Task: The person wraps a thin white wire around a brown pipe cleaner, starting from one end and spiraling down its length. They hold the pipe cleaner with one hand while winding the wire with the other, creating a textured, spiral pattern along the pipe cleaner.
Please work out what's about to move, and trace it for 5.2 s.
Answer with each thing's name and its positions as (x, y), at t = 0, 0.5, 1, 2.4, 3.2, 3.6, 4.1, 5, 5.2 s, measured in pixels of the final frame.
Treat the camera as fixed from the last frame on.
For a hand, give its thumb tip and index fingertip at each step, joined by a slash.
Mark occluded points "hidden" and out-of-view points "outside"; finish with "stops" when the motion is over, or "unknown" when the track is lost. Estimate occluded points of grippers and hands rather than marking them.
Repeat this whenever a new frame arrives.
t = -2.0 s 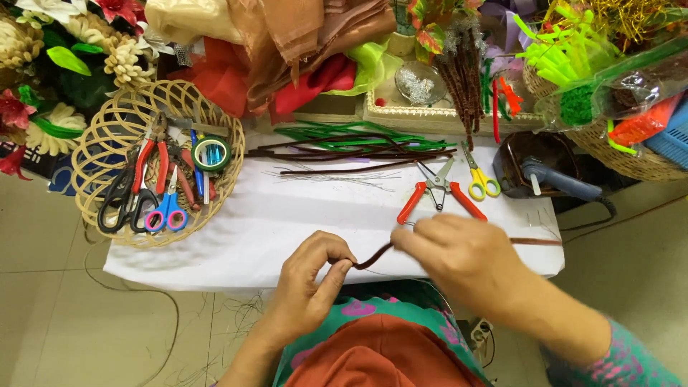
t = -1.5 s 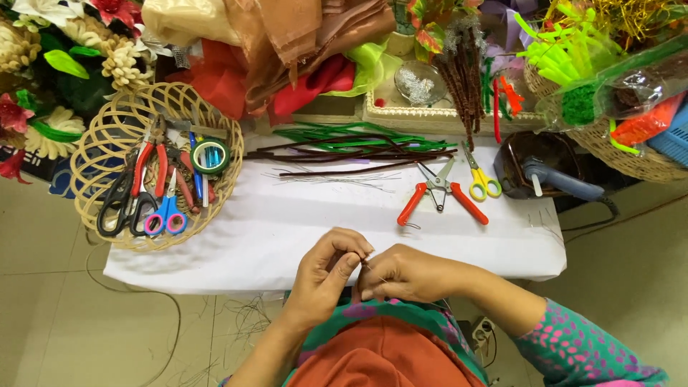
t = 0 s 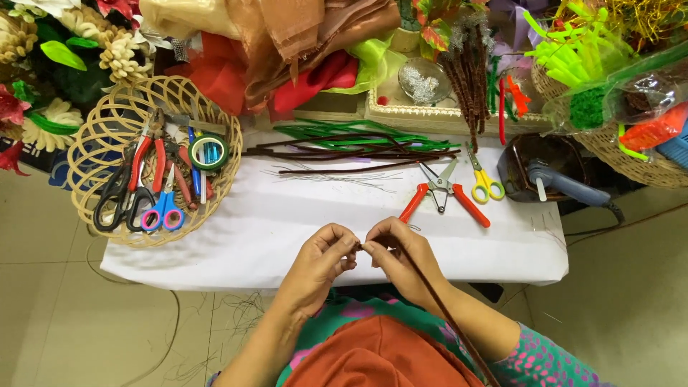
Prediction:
brown pipe cleaner: (435, 298) (364, 255) (420, 242) (362, 258) (426, 249) (386, 300) (380, 273) (434, 226) (433, 230)
thin white wire: (372, 251) (379, 264) (387, 279) hidden hidden (397, 298) hidden hidden (395, 271)
left hand: (353, 235)/(355, 242) (358, 246)/(358, 256) (366, 264)/(366, 271) (363, 237)/(364, 246) (369, 245)/(371, 252) (334, 221)/(336, 231) (372, 222)/(372, 232) stops
right hand: (369, 243)/(369, 241) (368, 260)/(368, 259) (369, 254)/(374, 266) (370, 261)/(357, 264) (365, 267)/(363, 270) (362, 301)/(358, 300) (379, 257)/(367, 257) (388, 229)/(380, 236) (379, 240)/(376, 248)

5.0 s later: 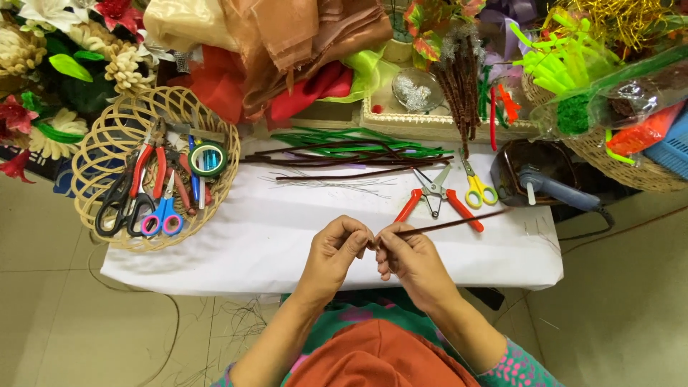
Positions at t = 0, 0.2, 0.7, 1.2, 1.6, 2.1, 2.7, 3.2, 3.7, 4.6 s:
brown pipe cleaner: (428, 229) (427, 233) (372, 243) (395, 283) (390, 280) (397, 279) (375, 260) (403, 231) (399, 253) (369, 263)
thin white wire: hidden (390, 274) (399, 280) (378, 238) (383, 240) (474, 291) hidden hidden (397, 272) (379, 251)
left hand: (365, 231)/(368, 239) (366, 229)/(368, 237) (346, 210)/(349, 220) (354, 212)/(359, 221) (368, 228)/(372, 230) (370, 239)/(370, 238) (368, 250)/(371, 259) (384, 269)/(386, 277) (360, 252)/(361, 263) (362, 245)/(370, 252)
right hand: (383, 232)/(376, 240) (375, 243)/(371, 251) (386, 249)/(364, 272) (394, 253)/(382, 248) (388, 251)/(384, 233) (384, 254)/(376, 245) (385, 266)/(375, 252) (391, 234)/(390, 246) (407, 248)/(407, 273) (379, 265)/(383, 266)

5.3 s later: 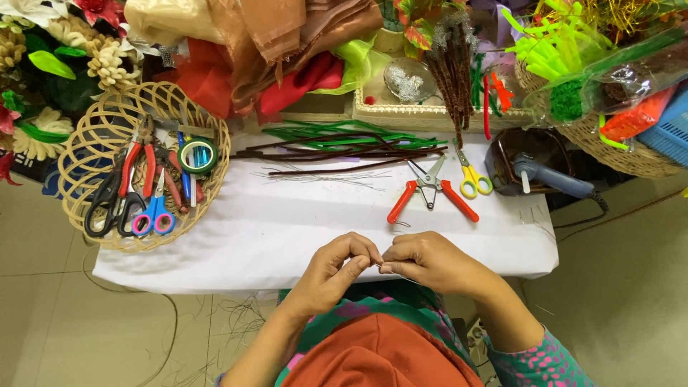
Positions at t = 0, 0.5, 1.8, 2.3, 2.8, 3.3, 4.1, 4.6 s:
brown pipe cleaner: (380, 264) (375, 277) (390, 264) (385, 297) (399, 231) (404, 220) (388, 299) (402, 288)
thin white wire: (387, 252) (395, 256) (399, 265) (402, 270) (404, 275) (407, 281) (480, 283) (481, 286)
left hand: (368, 255)/(369, 270) (357, 237)/(357, 249) (352, 238)/(357, 248) (360, 242)/(359, 251) (380, 268)/(376, 281) (357, 250)/(362, 261) (353, 241)/(353, 247) (364, 249)/(370, 258)
right hand: (386, 264)/(388, 268) (387, 265)/(372, 261) (404, 240)/(406, 245) (367, 282)/(357, 272) (382, 230)/(390, 238) (393, 229)/(397, 256) (367, 265)/(346, 253) (378, 236)/(376, 240)

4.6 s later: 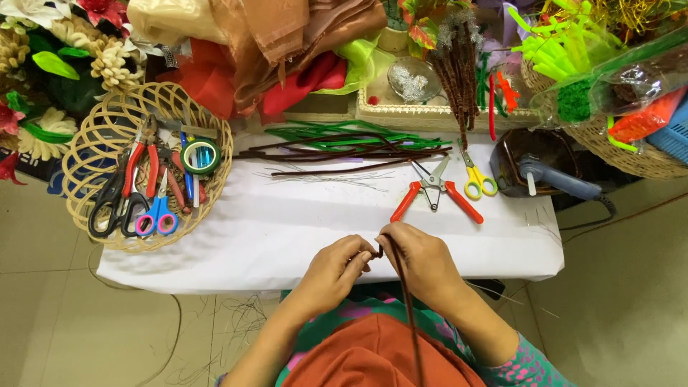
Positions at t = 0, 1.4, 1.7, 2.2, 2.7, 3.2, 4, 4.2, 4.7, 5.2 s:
brown pipe cleaner: (405, 290) (403, 233) (390, 255) (381, 245) (372, 279) (363, 267) (366, 275) (373, 282) (378, 249) (382, 259)
thin white wire: (486, 289) hidden hidden hidden (409, 279) (409, 270) (410, 258) (403, 259) hidden hidden
left hand: (367, 251)/(373, 260) (361, 246)/(367, 254) (353, 233)/(361, 242) (366, 249)/(367, 256) (367, 250)/(374, 254) (343, 230)/(351, 238) (353, 242)/(354, 250) (362, 248)/(360, 251) (362, 250)/(367, 256) (362, 247)/(362, 252)
right hand: (381, 238)/(379, 241) (400, 238)/(394, 239) (406, 258)/(410, 248) (394, 242)/(393, 244) (377, 304)/(399, 311) (373, 290)/(368, 280) (375, 309)/(379, 311) (382, 309)/(397, 316) (397, 253)/(393, 256) (404, 259)/(392, 263)

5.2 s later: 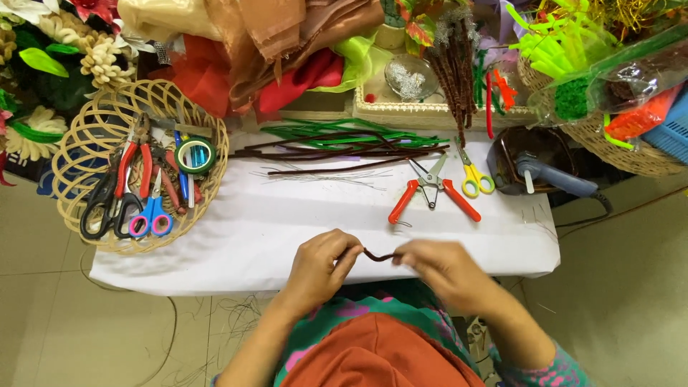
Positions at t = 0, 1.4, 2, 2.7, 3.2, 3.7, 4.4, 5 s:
brown pipe cleaner: (381, 258) (372, 246) (391, 252) (382, 269) (376, 280) (386, 275) (377, 263) (383, 257)
thin white wire: hidden (404, 245) (417, 287) (401, 274) (392, 267) hidden hidden (425, 289)
left hand: (361, 246)/(361, 251) (343, 233)/(348, 241) (362, 259)/(364, 269) (358, 256)/(355, 259) (351, 268)/(359, 262) (366, 275)/(366, 280) (369, 262)/(382, 249) (365, 266)/(374, 254)
right hand: (404, 258)/(391, 262) (392, 272)/(381, 263) (411, 235)/(400, 237) (395, 288)/(379, 292) (397, 300)/(387, 308) (396, 273)/(394, 280) (389, 267)/(376, 276) (399, 251)/(385, 253)

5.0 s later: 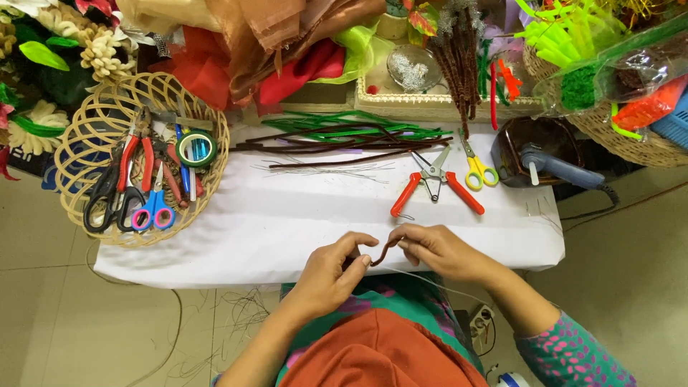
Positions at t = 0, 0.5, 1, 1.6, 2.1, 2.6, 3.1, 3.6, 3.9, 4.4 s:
brown pipe cleaner: (385, 249) (388, 242) (373, 251) (370, 252) (384, 260) (370, 258) (374, 249) (388, 252) (377, 252) (378, 266)
thin white wire: (428, 282) (406, 262) hidden hidden (426, 287) (415, 224) (412, 238) (409, 253) (407, 263) hidden
left hand: (367, 259)/(376, 247) (366, 257)/(367, 264) (362, 250)/(367, 259) (359, 253)/(366, 259) (375, 273)/(371, 280) (356, 239)/(364, 235) (365, 256)/(366, 261) (373, 259)/(373, 261) (366, 256)/(371, 259) (365, 258)/(368, 256)
right hand: (401, 244)/(387, 246) (408, 245)/(390, 231) (378, 247)/(385, 243) (373, 244)/(381, 243) (388, 247)/(388, 248) (387, 283)/(378, 282) (388, 252)/(374, 250) (404, 250)/(395, 246) (391, 260)/(381, 259) (395, 281)/(386, 271)

